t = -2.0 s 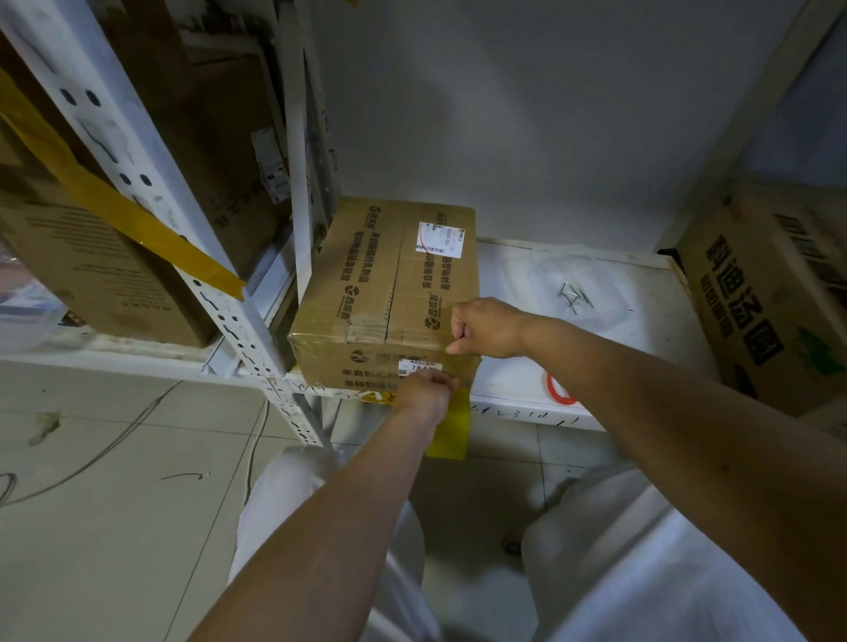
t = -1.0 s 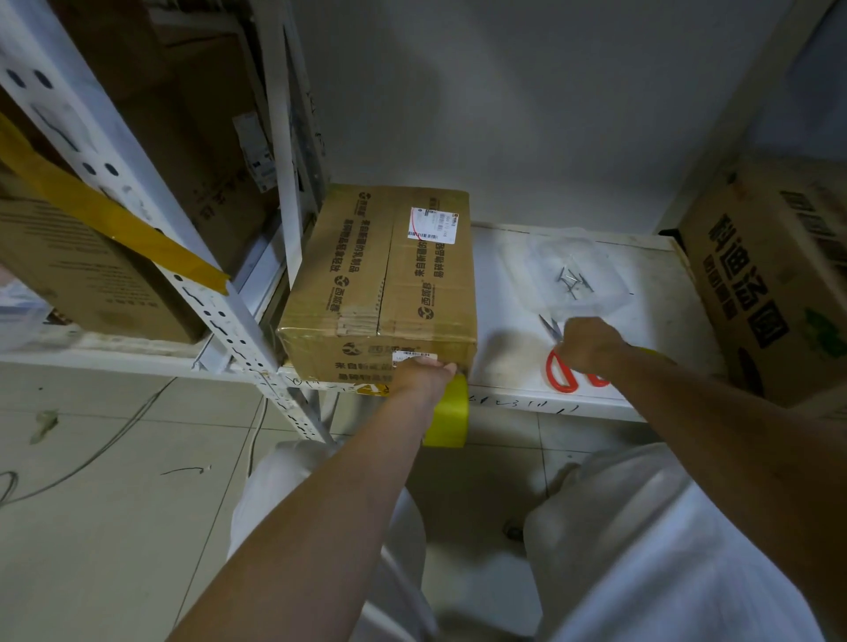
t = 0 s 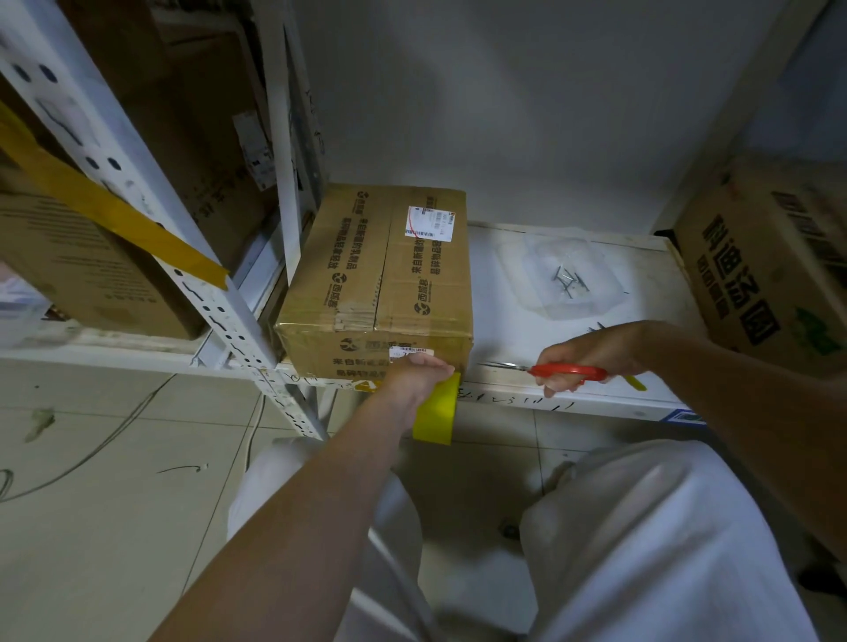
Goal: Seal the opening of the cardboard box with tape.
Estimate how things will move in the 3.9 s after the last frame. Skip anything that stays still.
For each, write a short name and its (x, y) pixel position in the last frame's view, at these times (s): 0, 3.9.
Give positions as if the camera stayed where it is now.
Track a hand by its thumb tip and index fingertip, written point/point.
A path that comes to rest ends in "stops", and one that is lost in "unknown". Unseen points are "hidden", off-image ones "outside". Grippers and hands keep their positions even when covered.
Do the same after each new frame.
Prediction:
small brown cardboard box with white labels: (380, 278) (419, 274)
yellow tape roll: (437, 412) (374, 441)
red-handled scissors: (553, 371) (536, 352)
left hand: (453, 371)/(453, 371) (392, 390)/(386, 387)
right hand: (542, 387)/(541, 386) (374, 357)/(383, 332)

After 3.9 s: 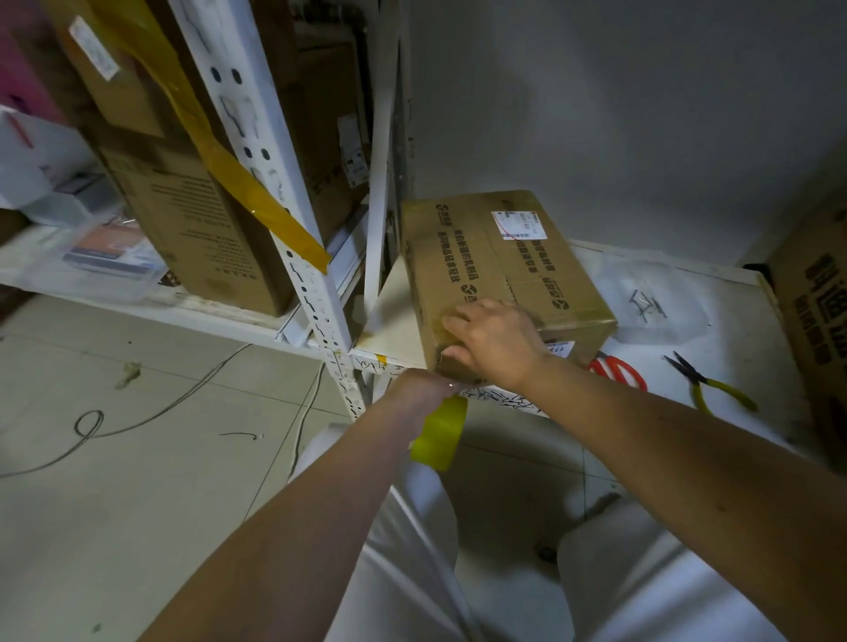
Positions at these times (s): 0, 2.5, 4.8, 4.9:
yellow tape roll: (439, 434) (469, 406) (460, 412) (448, 407)
left hand: (462, 388)/(454, 385) (476, 359)/(460, 368) (466, 359)/(452, 366) (453, 354)/(440, 361)
right hand: (449, 354)/(459, 332) (422, 324)/(470, 284) (534, 275)/(540, 294) (602, 265)/(596, 279)

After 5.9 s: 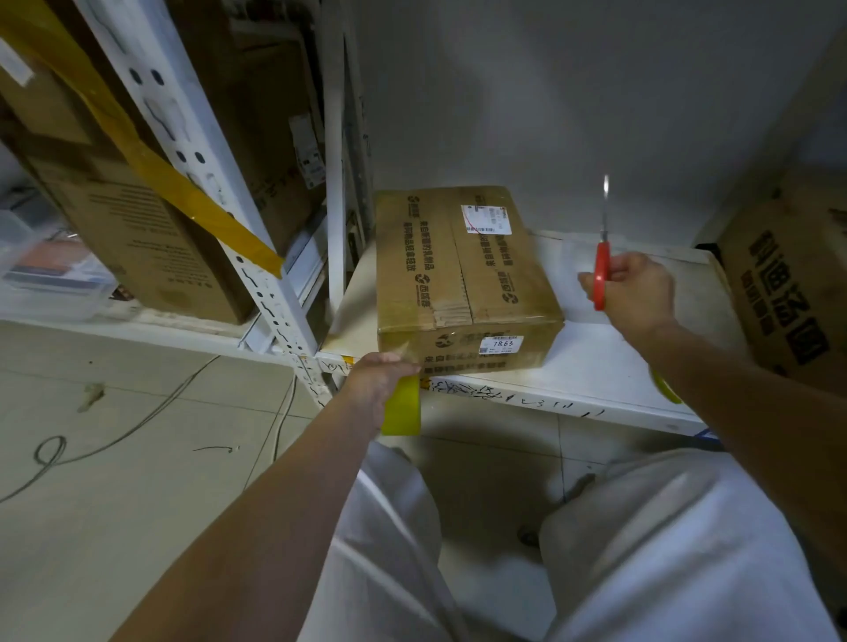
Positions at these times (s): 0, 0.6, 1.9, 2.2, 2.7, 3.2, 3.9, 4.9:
small brown cardboard box with white labels: (461, 278) (461, 278) (461, 278) (461, 278) (461, 278) (459, 274) (459, 277) (452, 250)
yellow tape roll: (402, 406) (402, 408) (398, 430) (415, 420) (423, 425) (420, 436) (405, 438) (370, 408)
red-handled scissors: (602, 258) (471, 360) (617, 376) (580, 360) (574, 358) stops
left hand: (424, 370)/(412, 363) (425, 368)/(404, 360) (435, 395)/(409, 383) (437, 384)/(423, 373) (442, 386)/(427, 376) (439, 396)/(422, 389) (425, 398)/(410, 388) (380, 380)/(372, 370)
right hand: (574, 275)/(588, 277) (457, 372)/(474, 382) (589, 390)/(628, 390) (574, 362)/(597, 366) (457, 290)/(471, 267) (397, 348)/(415, 301) (415, 328)/(417, 293) (367, 373)/(370, 370)

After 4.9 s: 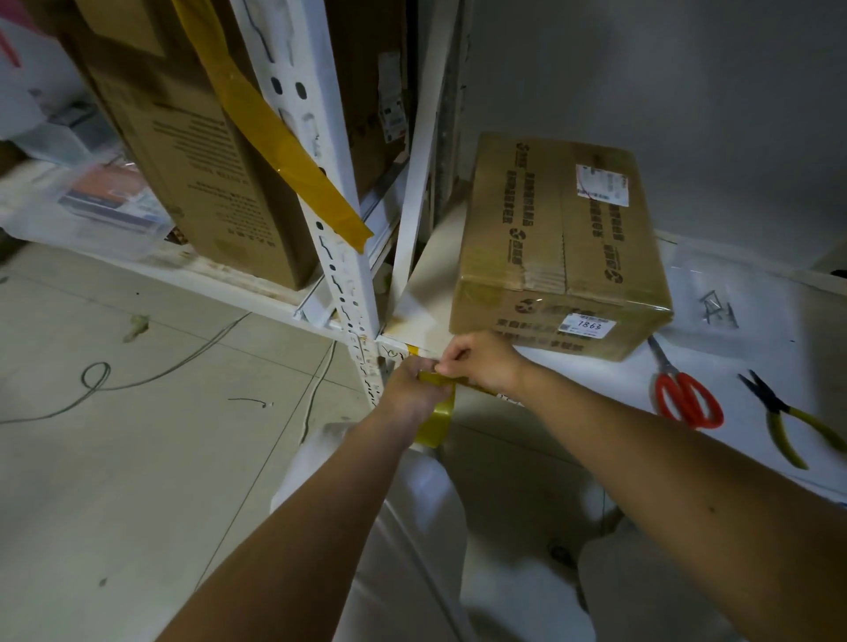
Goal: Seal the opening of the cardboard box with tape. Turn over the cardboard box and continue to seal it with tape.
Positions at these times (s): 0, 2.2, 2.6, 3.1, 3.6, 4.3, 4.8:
small brown cardboard box with white labels: (559, 245) (559, 245) (566, 242) (592, 205) (585, 217) (634, 257) (579, 278)
left hand: (450, 383)/(444, 370) (408, 339)/(396, 340) (492, 236)/(479, 230) (496, 269)/(511, 288) (500, 259)/(493, 289) (497, 274)/(520, 284) (472, 284)/(479, 283)
right hand: (435, 372)/(440, 369) (531, 341)/(535, 345) (614, 316)/(627, 302) (674, 211)/(674, 136) (612, 269)/(589, 220) (538, 271)/(528, 210) (585, 367)/(614, 275)

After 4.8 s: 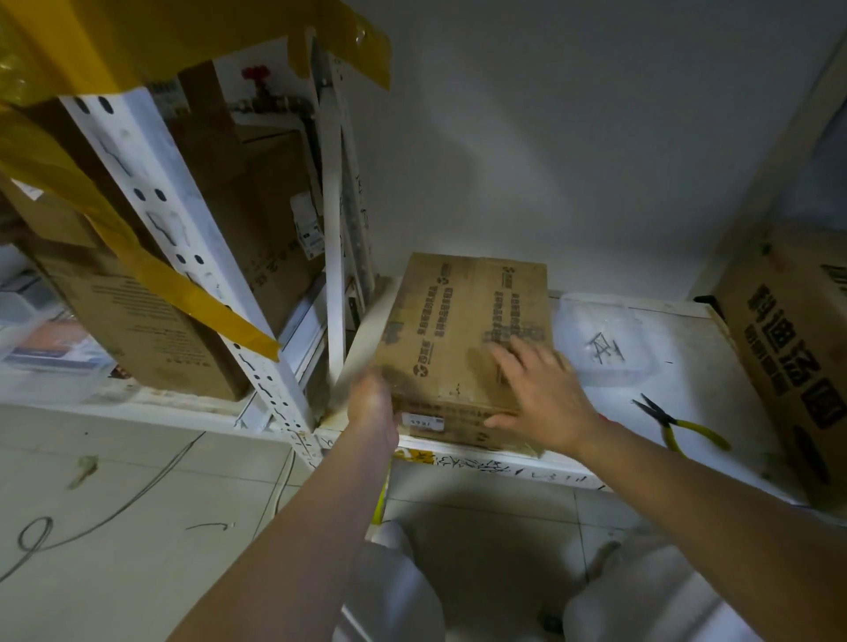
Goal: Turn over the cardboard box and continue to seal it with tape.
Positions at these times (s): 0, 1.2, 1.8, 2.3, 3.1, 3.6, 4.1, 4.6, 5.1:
small brown cardboard box with white labels: (466, 347) (462, 329) stops
yellow tape roll: (381, 496) (381, 496) (369, 494) (378, 489) (391, 439) (381, 434) (376, 423) (376, 419) (377, 416)
left hand: (379, 368)/(388, 366) (354, 445)/(348, 459) (389, 448)/(380, 450) (389, 441)/(384, 436) (403, 419)/(378, 391) (397, 390)/(366, 386) (387, 372)/(366, 380) (398, 388)/(378, 393) (390, 404)/(389, 408)
right hand: (482, 421)/(488, 340) (422, 430)/(417, 421) (397, 437)/(395, 427) (401, 423)/(401, 417) (398, 366)/(398, 369) (392, 345)/(393, 349) (389, 342)/(388, 346) (371, 345)/(411, 336) (380, 358)/(399, 347)

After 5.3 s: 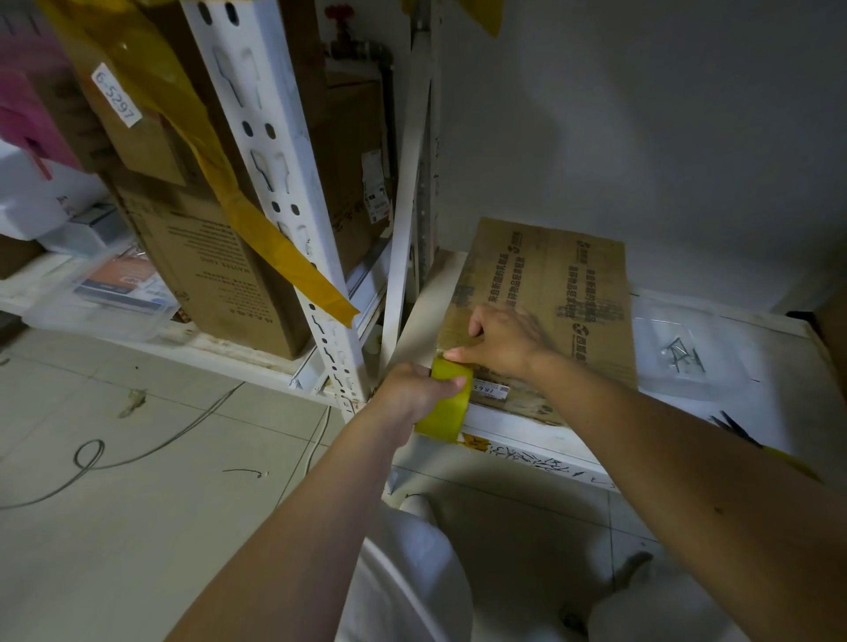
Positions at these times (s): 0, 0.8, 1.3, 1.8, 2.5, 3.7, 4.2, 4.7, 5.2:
yellow tape roll: (446, 401) (441, 427) (445, 425) (439, 420) (443, 420) (432, 434) (427, 434) (406, 458) (415, 448)
red-handled scissors: (660, 437) (660, 437) (660, 437) (660, 437) (653, 430) (519, 416) (497, 420) (503, 423) (624, 324)
left hand: (466, 377)/(453, 386) (462, 385)/(450, 385) (468, 374)/(452, 380) (466, 379)/(441, 382) (459, 378)/(439, 377) (460, 398)/(453, 393) (458, 402)/(448, 395) (440, 420)/(420, 413) (446, 409)/(435, 404)
right hand: (441, 352)/(468, 335) (433, 359)/(467, 313) (459, 365)/(468, 330) (649, 348)/(637, 355) (666, 447)/(671, 441) (494, 413)/(513, 446) (471, 424)/(487, 444) (475, 426)/(517, 423) (596, 311)/(625, 343)

